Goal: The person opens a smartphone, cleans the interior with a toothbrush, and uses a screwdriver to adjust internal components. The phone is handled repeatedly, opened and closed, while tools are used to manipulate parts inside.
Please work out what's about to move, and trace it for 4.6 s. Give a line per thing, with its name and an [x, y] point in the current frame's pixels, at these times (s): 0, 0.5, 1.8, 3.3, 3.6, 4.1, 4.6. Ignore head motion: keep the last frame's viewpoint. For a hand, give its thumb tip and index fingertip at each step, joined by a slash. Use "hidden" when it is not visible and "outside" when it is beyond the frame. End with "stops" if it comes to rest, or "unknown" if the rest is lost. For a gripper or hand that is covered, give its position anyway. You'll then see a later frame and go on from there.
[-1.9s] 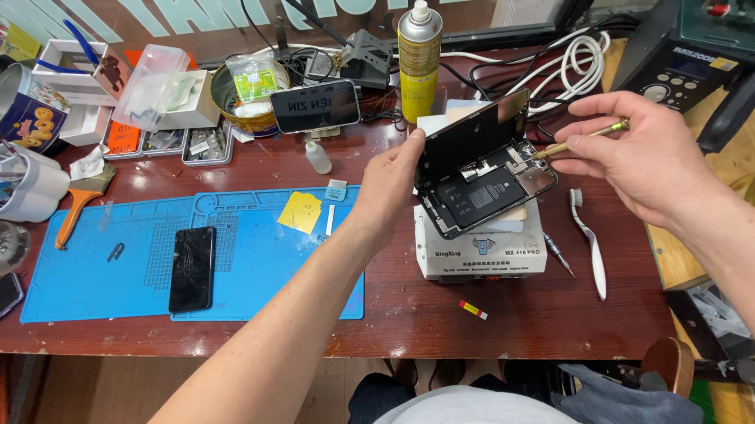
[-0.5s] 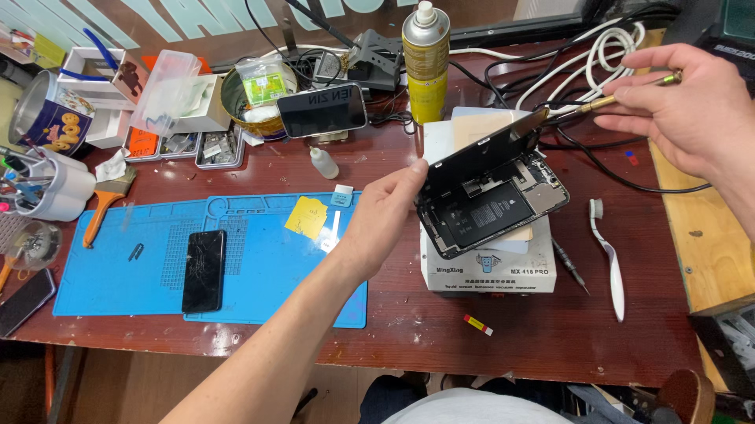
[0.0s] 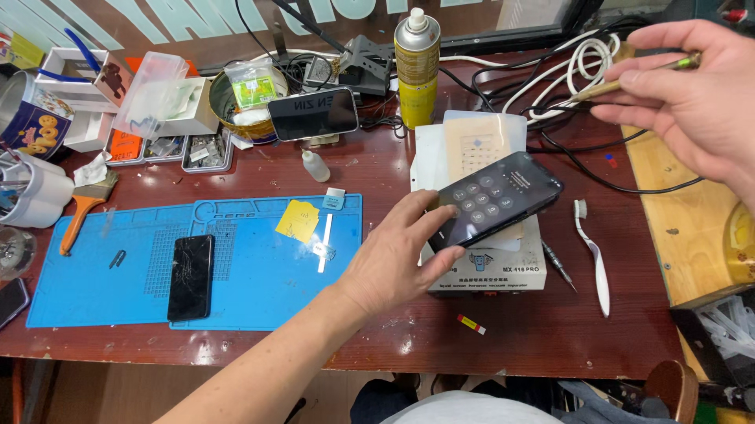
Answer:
brass precision screwdriver: [628, 81] [536, 128] [540, 135] [595, 187] [569, 203] [572, 200] [594, 176]
left hand: [460, 254]/[450, 207] [456, 202]/[431, 174] [440, 144]/[442, 150] [467, 249]/[455, 199] [474, 247]/[458, 213] [474, 246]/[459, 210] [481, 225]/[456, 212]
right hand: [634, 71]/[638, 41] [542, 119]/[542, 91] [547, 122]/[549, 104] [589, 170]/[601, 118] [561, 190]/[565, 143] [564, 188]/[569, 139] [587, 163]/[623, 110]

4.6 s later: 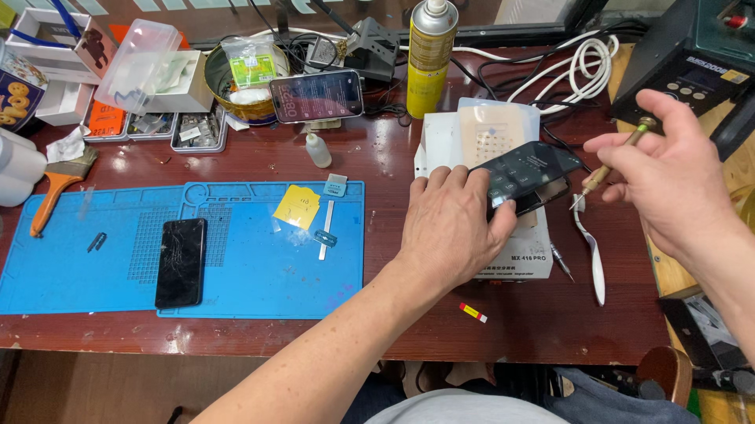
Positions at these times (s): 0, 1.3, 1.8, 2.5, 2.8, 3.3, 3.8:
black smartphone with opening screen: [514, 185] [495, 178] stops
brass precision screwdriver: [612, 163] [579, 121] [569, 120] [558, 111] [560, 110] [566, 116] hidden
left hand: [510, 205]/[479, 194] [449, 113]/[466, 131] [452, 114]/[468, 132] [455, 118]/[468, 136] stops
right hand: [609, 148]/[644, 98] [568, 120]/[592, 96] [557, 119]/[582, 97] [542, 122]/[556, 104] [540, 121]/[551, 106] [551, 125]/[563, 107] [547, 120]/[559, 107]

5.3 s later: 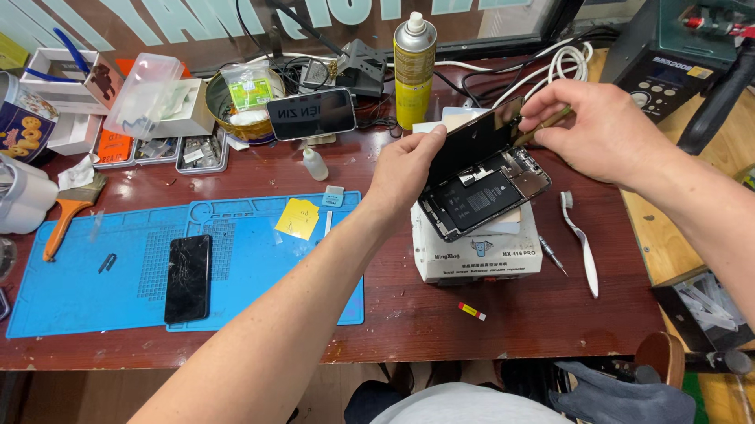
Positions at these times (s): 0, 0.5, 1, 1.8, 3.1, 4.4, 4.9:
brass precision screwdriver: [543, 126] [582, 128] [565, 153] [529, 131] [589, 137] [558, 151] [540, 131]
left hand: [441, 129]/[450, 147] [453, 144]/[453, 158] [481, 230]/[473, 190] [429, 142]/[422, 142] [475, 226]/[468, 166] [448, 139]/[456, 146] [443, 129]/[453, 152]
right hand: [536, 131]/[529, 115] [585, 120]/[579, 105] [575, 141]/[567, 133] [540, 120]/[536, 112] [591, 127]/[594, 111] [555, 149]/[553, 120] [525, 143]/[532, 126]

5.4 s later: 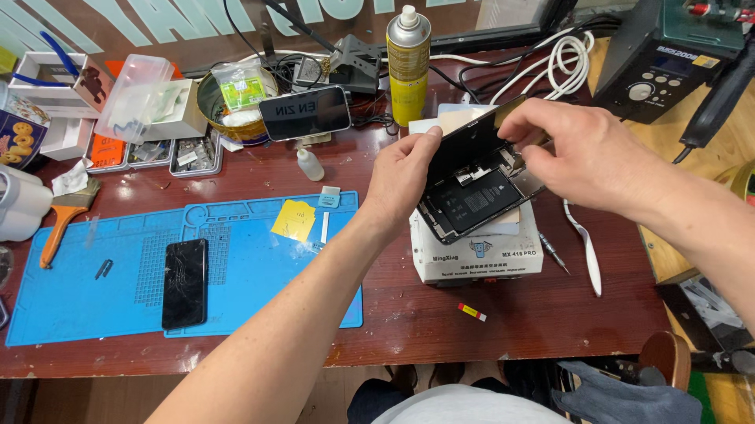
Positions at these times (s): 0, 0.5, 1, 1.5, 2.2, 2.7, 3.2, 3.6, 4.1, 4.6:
brass precision screwdriver: [523, 153] [521, 158] [533, 150] [565, 129] [549, 147] [547, 146] [545, 149] [533, 146] [526, 152] [542, 142]
left hand: [435, 130]/[446, 155] [434, 129]/[445, 155] [441, 129]/[447, 121] [445, 116]/[444, 117] stops
right hand: [519, 151]/[510, 132] [520, 146]/[508, 131] [528, 149]/[519, 140] [550, 125]/[544, 113] [545, 137]/[533, 125] [538, 135]/[524, 125] [542, 136]/[528, 125] [512, 152]/[525, 142] [519, 154]/[497, 137] [518, 151]/[504, 135]

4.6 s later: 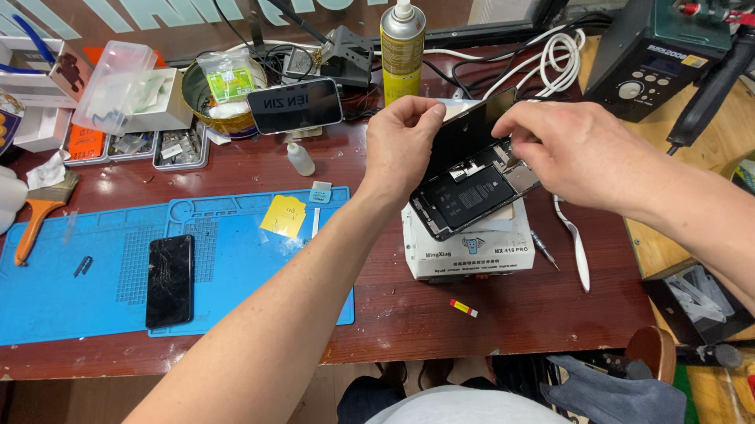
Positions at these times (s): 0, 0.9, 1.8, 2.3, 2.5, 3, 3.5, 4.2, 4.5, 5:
brass precision screwdriver: [540, 136] [566, 119] [554, 118] hidden hidden hidden [575, 117] hidden hidden hidden
right hand: [517, 144]/[503, 128] [555, 115]/[554, 97] [523, 137]/[525, 128] [503, 152]/[510, 144] [503, 151]/[511, 143] [532, 148]/[514, 142] [544, 135]/[548, 117] [524, 161]/[504, 147] [516, 167]/[502, 150] [517, 167]/[503, 151]

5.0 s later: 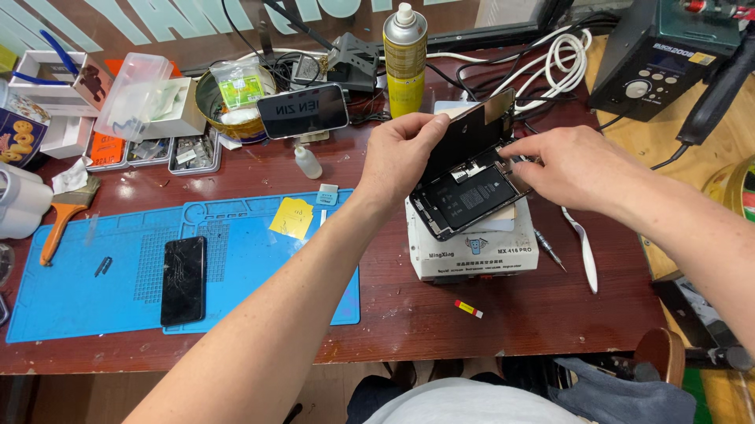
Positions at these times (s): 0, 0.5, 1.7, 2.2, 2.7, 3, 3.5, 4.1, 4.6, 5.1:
brass precision screwdriver: hidden hidden hidden hidden hidden hidden hidden [550, 109] [571, 132] [542, 144]
left hand: [444, 119]/[448, 127] [442, 116]/[447, 125] [443, 119]/[449, 127] [443, 119]/[448, 126] [444, 121]/[449, 128] [443, 119]/[448, 127] [443, 120]/[448, 127] [445, 121]/[449, 126] [446, 136]/[451, 125] [444, 136]/[451, 127]
right hand: [519, 169]/[506, 153] [498, 155]/[512, 150] [498, 157]/[513, 149] [502, 158]/[514, 151] [506, 155]/[511, 152] [499, 156]/[509, 153] [502, 157]/[511, 149] [532, 124]/[528, 118] [571, 101]/[567, 104] [533, 138]/[534, 117]

